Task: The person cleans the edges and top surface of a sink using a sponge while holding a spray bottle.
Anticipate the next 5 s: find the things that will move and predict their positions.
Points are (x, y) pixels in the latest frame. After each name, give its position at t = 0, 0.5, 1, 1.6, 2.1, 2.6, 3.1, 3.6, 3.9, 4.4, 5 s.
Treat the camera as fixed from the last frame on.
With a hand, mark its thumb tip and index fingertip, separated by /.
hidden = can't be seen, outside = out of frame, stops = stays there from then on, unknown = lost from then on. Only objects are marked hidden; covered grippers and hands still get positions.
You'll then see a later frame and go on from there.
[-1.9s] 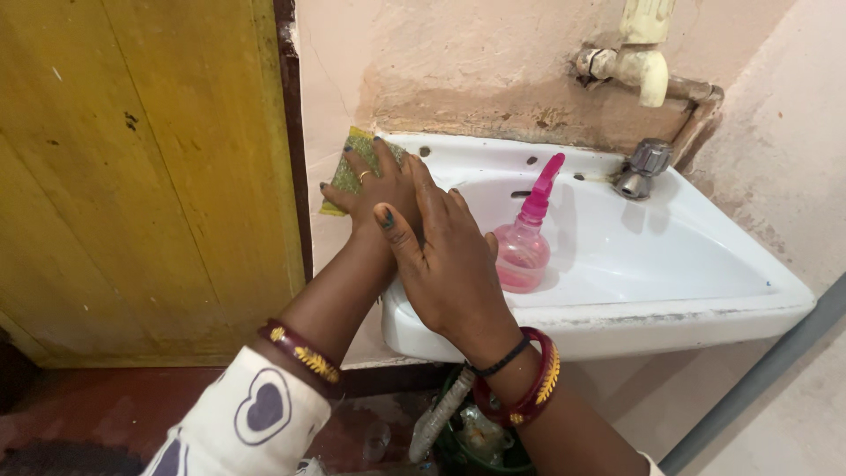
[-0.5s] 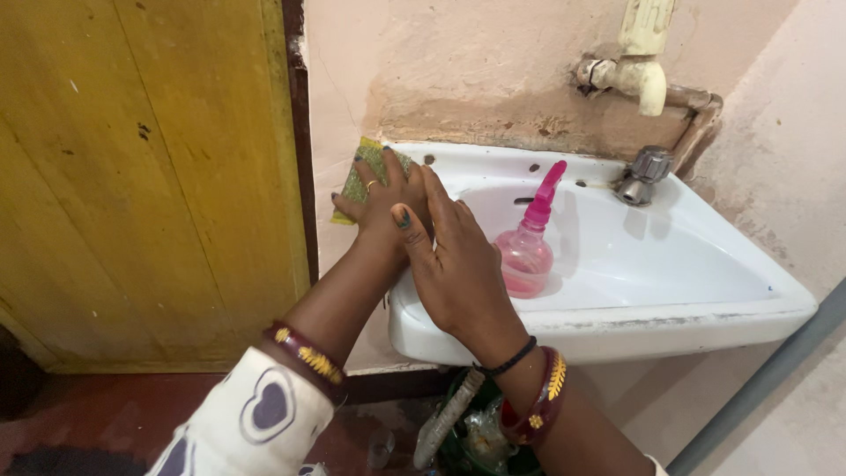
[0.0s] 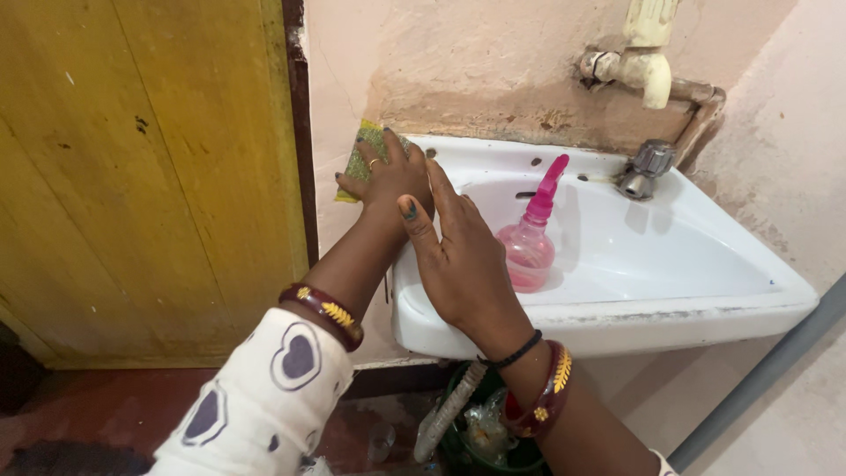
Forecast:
green and yellow scouring sponge: (369, 160) (369, 153) (370, 167) (373, 162) (381, 165) (382, 167) (382, 170) (386, 161) (400, 162) (428, 166) (444, 166)
left hand: (426, 184)/(410, 145) (421, 187)/(411, 145) (427, 211)/(417, 159) (429, 190)/(412, 148) (431, 178)/(406, 141) (433, 190)/(406, 143) (427, 189)/(407, 141) (434, 200)/(428, 154) (441, 180)/(437, 161) (433, 179)/(443, 164) (417, 171)/(442, 136)
right hand: (405, 205)/(433, 160) (403, 207)/(433, 160) (405, 205)/(433, 161) (405, 197)/(433, 158) (404, 194)/(427, 158) (405, 200)/(428, 168) (418, 201)/(438, 170) (420, 192)/(441, 163) (436, 184)/(453, 160) (451, 195)/(475, 143) (443, 184)/(433, 150)

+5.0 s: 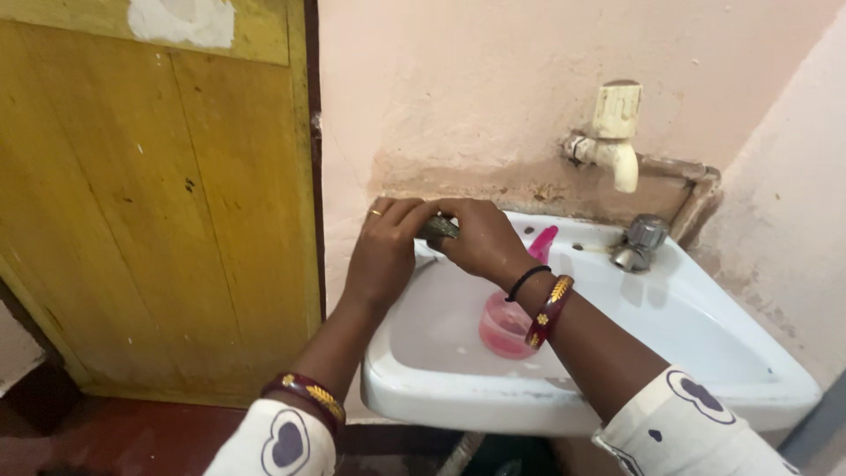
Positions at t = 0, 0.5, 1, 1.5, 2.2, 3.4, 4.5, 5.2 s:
green and yellow scouring sponge: (436, 227) (443, 246) (476, 242) (480, 243) (485, 241) (453, 214) (487, 202) (480, 202)
left hand: (412, 232)/(433, 203) (404, 254)/(408, 185) (420, 263)/(414, 194) (459, 233)/(428, 182) (467, 228)/(431, 180) (446, 210)/(410, 173) (441, 253)/(450, 241) (344, 171)/(349, 179)
right hand: (435, 243)/(429, 212) (466, 262)/(441, 233) (495, 261)/(468, 239) (488, 257)/(473, 243) (491, 248)/(491, 249) (450, 228)/(440, 210) (508, 221)/(484, 180) (508, 220)/(482, 175)

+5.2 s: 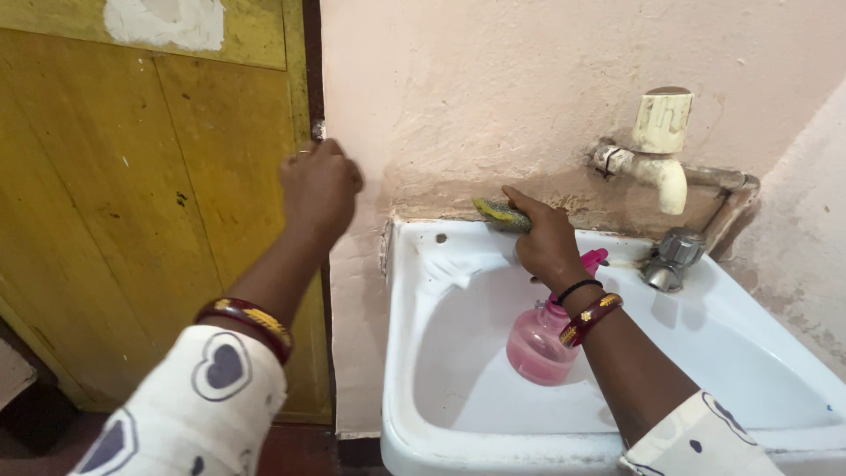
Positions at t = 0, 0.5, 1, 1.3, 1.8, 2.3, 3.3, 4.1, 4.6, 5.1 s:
green and yellow scouring sponge: (502, 214) (501, 216) (500, 217) (499, 218) (462, 246) (501, 268) (465, 265) (461, 269) (499, 313) (457, 273)
left hand: (351, 181)/(357, 189) (385, 216)/(416, 169) (444, 249)/(444, 240) (334, 207)/(328, 212) (378, 239)/(361, 235) (438, 230)/(423, 208) (415, 193)/(399, 181) (416, 192)/(401, 179) (432, 200)/(408, 180) (430, 196)/(404, 179)
right hand: (533, 234)/(504, 184) (531, 239)/(500, 186) (532, 237)/(501, 188) (530, 238)/(500, 190) (485, 263)/(447, 235) (540, 261)/(491, 271) (486, 286)/(430, 253) (483, 291)/(432, 272) (529, 309)/(471, 302) (482, 289)/(431, 272)

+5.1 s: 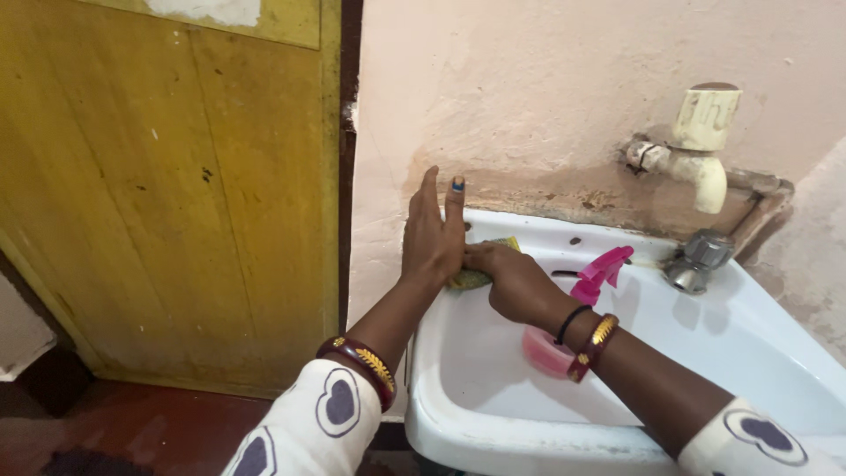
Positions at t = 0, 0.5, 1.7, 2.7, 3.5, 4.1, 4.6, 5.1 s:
green and yellow scouring sponge: (478, 264) (509, 327) (505, 283) (494, 257) (540, 290) (664, 264) (673, 258) (667, 257)
left hand: (458, 185)/(431, 168) (465, 187)/(432, 173) (460, 178)/(429, 169) (486, 199)/(449, 182) (482, 216)/(451, 178) (560, 297)/(550, 249) (583, 317)/(593, 284) (580, 303)/(580, 276)
right hand: (503, 281)/(452, 262) (530, 315)/(488, 322) (546, 283)/(480, 273) (442, 282)/(444, 256) (541, 272)/(532, 256) (703, 242)/(695, 233) (706, 244)/(706, 221) (700, 247)/(701, 224)

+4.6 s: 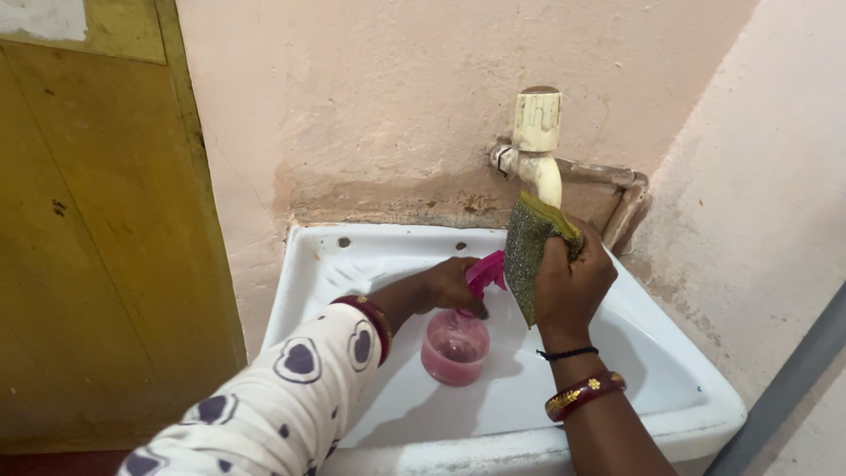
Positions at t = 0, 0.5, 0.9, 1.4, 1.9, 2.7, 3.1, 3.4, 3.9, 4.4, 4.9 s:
green and yellow scouring sponge: (537, 254) (534, 253) (536, 257) (533, 260) (529, 264) (416, 232) (369, 225) (429, 238) (475, 240) (401, 231) (504, 238)
pink spray bottle: (460, 329) (445, 341) (399, 332) (384, 352) (374, 341) (363, 335) (345, 318) (352, 336) (357, 342) stops
left hand: (483, 319)/(492, 286) (479, 306)/(479, 280) (442, 273)/(447, 249) (407, 271)/(413, 268) (402, 255)/(409, 256) (382, 272)/(385, 254) (357, 255)/(357, 236) (378, 270)/(377, 256) (383, 274)/(380, 258) stops
right hand: (560, 238)/(560, 216) (558, 241)/(558, 220) (560, 244)/(561, 221) (554, 247)/(551, 223) (550, 250)/(548, 229) (408, 256)/(389, 229) (363, 260)/(353, 245) (440, 265)/(408, 229) (483, 263)/(457, 232) (398, 265)/(375, 243) (516, 264)/(491, 234)

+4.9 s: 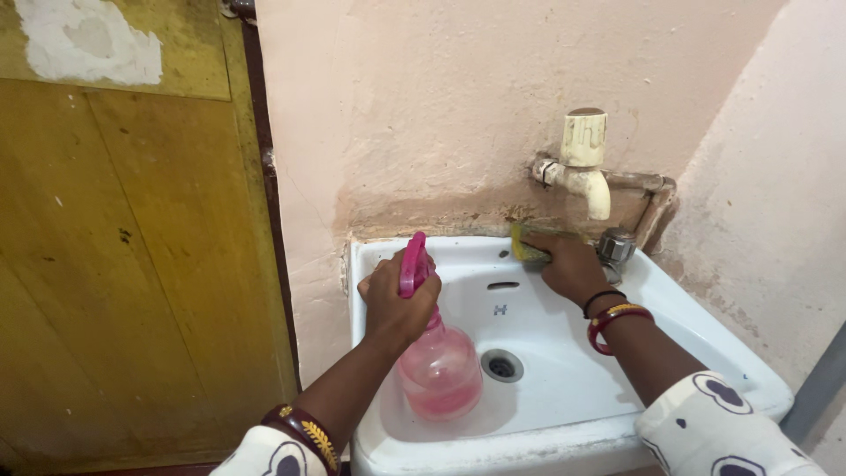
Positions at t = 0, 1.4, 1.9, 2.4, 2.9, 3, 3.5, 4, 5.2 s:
green and yellow scouring sponge: (537, 241) (376, 248) (461, 238) (499, 275) (518, 273) (528, 273) (491, 270) (477, 280) (527, 269)
pink spray bottle: (435, 344) (443, 325) (437, 340) (443, 340) (441, 340) (440, 341) (435, 342) (440, 343) (455, 368)
left hand: (434, 281)/(428, 266) (446, 292)/(454, 251) (447, 284)/(452, 257) (444, 287)/(446, 269) (441, 289)/(445, 270) (442, 287)/(445, 269) (442, 287)/(443, 274) (444, 287)/(445, 276) (484, 298)/(479, 300)
right hand: (550, 264)/(524, 237) (395, 264)/(370, 240) (453, 280)/(436, 259) (511, 284)/(486, 271) (535, 282)/(512, 268) (539, 279)/(517, 266) (511, 283)/(480, 264) (503, 292)/(465, 272) (539, 270)/(524, 264)

